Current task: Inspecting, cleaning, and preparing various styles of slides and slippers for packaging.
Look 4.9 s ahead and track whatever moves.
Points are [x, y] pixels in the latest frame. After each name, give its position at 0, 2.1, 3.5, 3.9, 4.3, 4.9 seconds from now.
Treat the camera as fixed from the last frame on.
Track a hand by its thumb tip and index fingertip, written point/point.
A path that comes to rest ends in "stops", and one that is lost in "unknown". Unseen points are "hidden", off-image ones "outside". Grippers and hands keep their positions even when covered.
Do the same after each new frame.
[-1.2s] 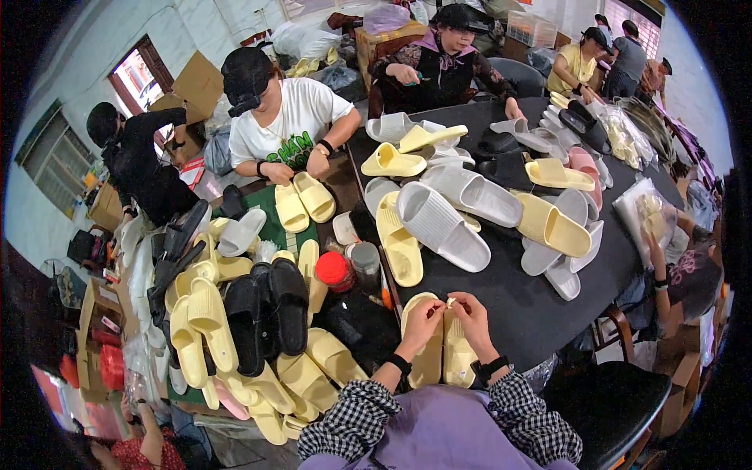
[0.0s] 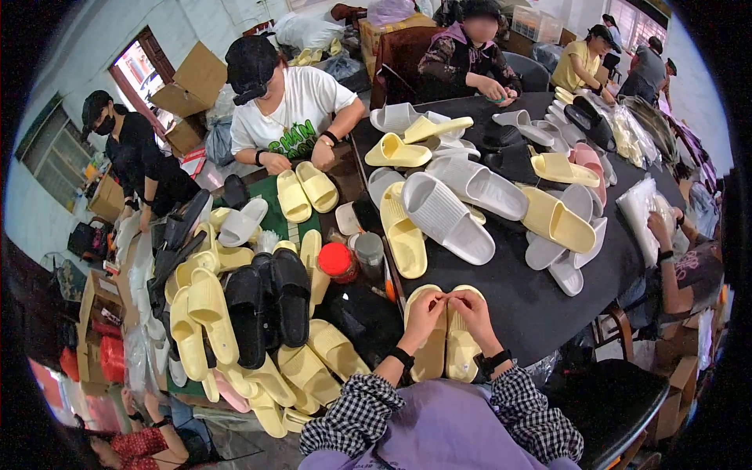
pair of pale yellow slides: [444, 336] [444, 336] [444, 336] [444, 336] [455, 332] [386, 322]
left hand: [444, 300]/[444, 298] [444, 301]/[443, 298] [453, 331]/[454, 302] [439, 354]/[447, 333] [459, 356]/[465, 332] [395, 359]/[389, 344]
right hand: [455, 300]/[451, 296] [460, 296]/[454, 295] [555, 276]/[548, 271] [663, 307]/[667, 291] [522, 304]/[518, 300] [471, 234]/[482, 199]

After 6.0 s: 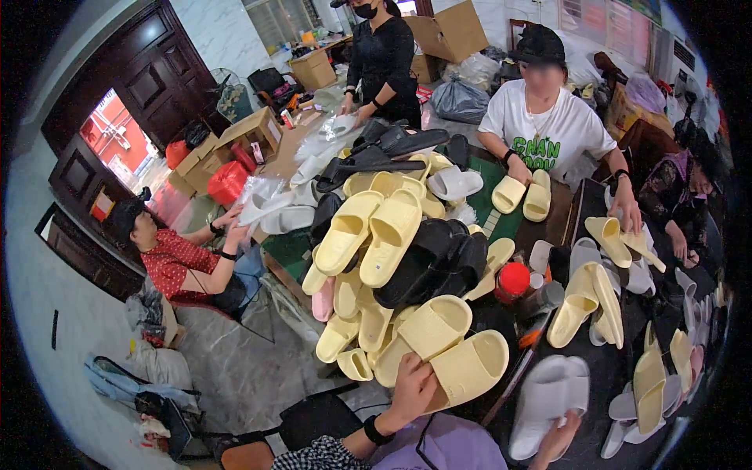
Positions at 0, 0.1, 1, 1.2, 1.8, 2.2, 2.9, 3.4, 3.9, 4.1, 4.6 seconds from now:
pair of pale yellow slides: [448, 355] [448, 354] [268, 256] [300, 223] [286, 230] stops
light gray ribbed slide: [539, 403] [531, 406] [533, 406] [527, 406] [533, 387] stops
light gray ribbed slide: [569, 399] [569, 406] [569, 404] [562, 415] [551, 416] [552, 403] [552, 403] [552, 403] [552, 403] [552, 403] [549, 418]
left hand: [435, 375]/[437, 366] [434, 375]/[436, 366] [262, 259]/[263, 254] [288, 242]/[289, 233] [488, 387]/[498, 384] [458, 388]/[462, 382] [309, 265]/[310, 262] [326, 245]/[330, 238] [316, 216]/[315, 217] [277, 188]/[278, 188] [248, 236]/[243, 215]
right hand: [557, 423]/[572, 413] [547, 420]/[564, 410] [554, 420]/[566, 414] [542, 422]/[547, 426] [547, 445]/[557, 434] [626, 450]/[634, 437] [544, 427]/[551, 423] [558, 399]/[567, 392] [540, 380]/[547, 373] [531, 375]/[537, 367] [533, 427]/[537, 422]

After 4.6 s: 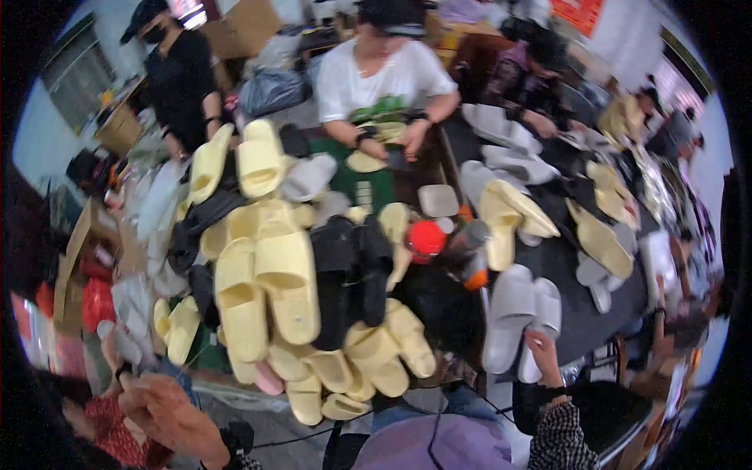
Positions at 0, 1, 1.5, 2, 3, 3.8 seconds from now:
light gray ribbed slide: [541, 327] [558, 327] stops
thin clear plastic tie: hidden [576, 361] [585, 275] [566, 326] hidden hidden
left hand: [161, 398]/[137, 378] [565, 358]/[574, 352] [578, 345]/[598, 327] [546, 368]/[559, 360] [481, 375]/[482, 382] [504, 366]/[505, 376]
right hand: [529, 339]/[528, 333] [589, 365]/[583, 356] [597, 388]/[593, 379] [585, 353]/[580, 344] [580, 448]/[572, 451] [499, 416]/[491, 418]

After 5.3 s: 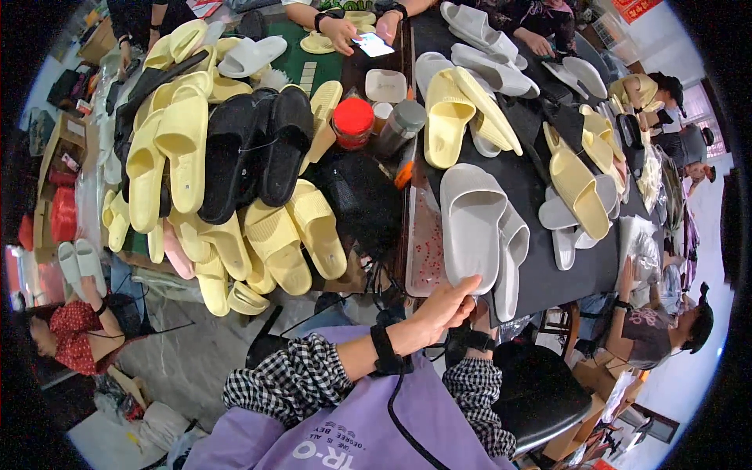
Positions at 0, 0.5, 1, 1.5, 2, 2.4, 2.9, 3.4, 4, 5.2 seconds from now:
light gray ribbed slide: [472, 228] [468, 237] [483, 240] [491, 238] [490, 220] [500, 221] [501, 228] [505, 224] stops
left hand: [476, 276]/[468, 303] [420, 284]/[408, 301] [411, 276]/[403, 291] [418, 244]/[411, 265] [444, 214]/[429, 236] [461, 212]/[467, 231] [453, 218]/[443, 243] [463, 213]/[467, 233] [465, 221]/[470, 242] [466, 212]/[472, 238]
right hand: [476, 282]/[466, 281] [487, 304]/[491, 299] [496, 305]/[498, 294] [484, 291]/[492, 286] [490, 280]/[496, 275] [490, 261]/[502, 253] [496, 264]/[504, 263] [496, 268]/[508, 264] [495, 254]/[504, 253] [488, 272]/[491, 262]

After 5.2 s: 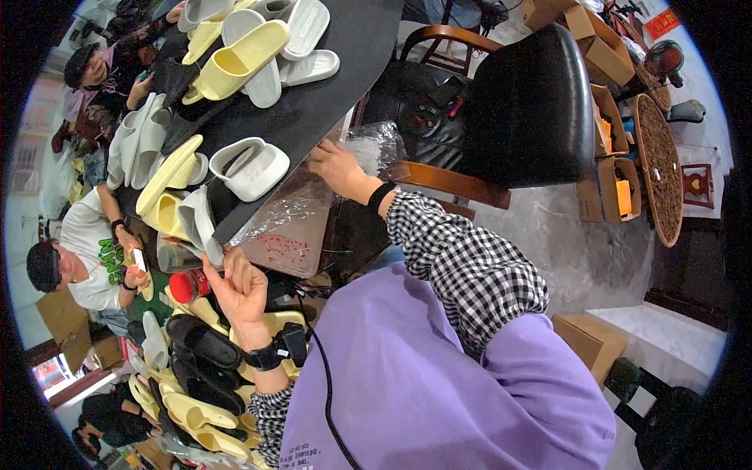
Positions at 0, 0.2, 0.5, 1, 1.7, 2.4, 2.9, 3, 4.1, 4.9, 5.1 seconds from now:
light gray ribbed slide: [201, 224] [200, 222] [200, 223] [221, 229] [247, 235] [207, 246] [207, 246] [207, 246] [235, 247] [258, 232] [264, 237]
light gray ribbed slide: [249, 168] [249, 168] [249, 168] [249, 168] [249, 168] [249, 168] [249, 168] [249, 168] [246, 213] [279, 194] [284, 200]
right hand: [320, 171]/[310, 167] [317, 176]/[310, 170] [334, 167]/[325, 157] [344, 133]/[341, 116] [384, 135]/[385, 137] [397, 121]/[396, 107] [289, 249]/[279, 241] [301, 226]/[294, 218] [327, 222]/[323, 220] [300, 206]/[296, 200] [304, 213]/[298, 208]

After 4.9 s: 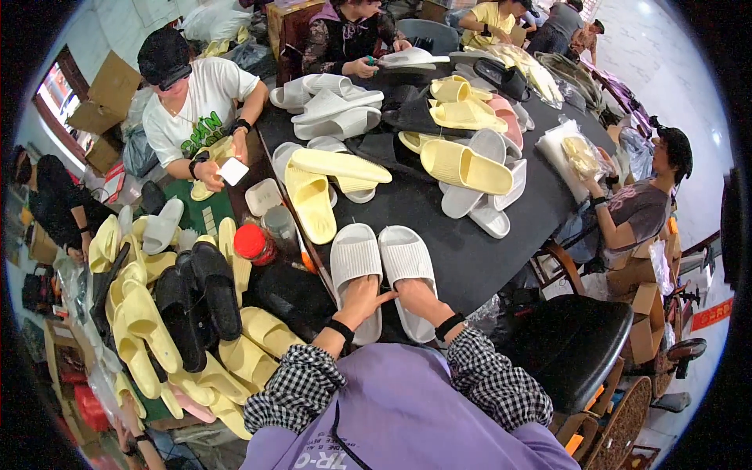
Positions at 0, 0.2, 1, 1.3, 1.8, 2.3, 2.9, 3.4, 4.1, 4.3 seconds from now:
thin clear plastic tie: hidden hidden hidden hidden [381, 239] [368, 235] [382, 237] [373, 252] stops
left hand: [398, 296]/[374, 276] [396, 304]/[374, 286] [399, 304]/[372, 280] [389, 298]/[373, 284] [389, 299]/[375, 288] [390, 297]/[377, 291] [387, 310]/[378, 289] [371, 253]/[372, 246] [370, 257]/[370, 256] [370, 257]/[370, 256]
right hand: [400, 294]/[400, 287] [397, 301]/[396, 293] [403, 301]/[402, 293] [394, 300]/[392, 292] [418, 291]/[413, 285] [371, 233]/[369, 234] [393, 236]/[391, 237] [382, 254]/[379, 252] stops

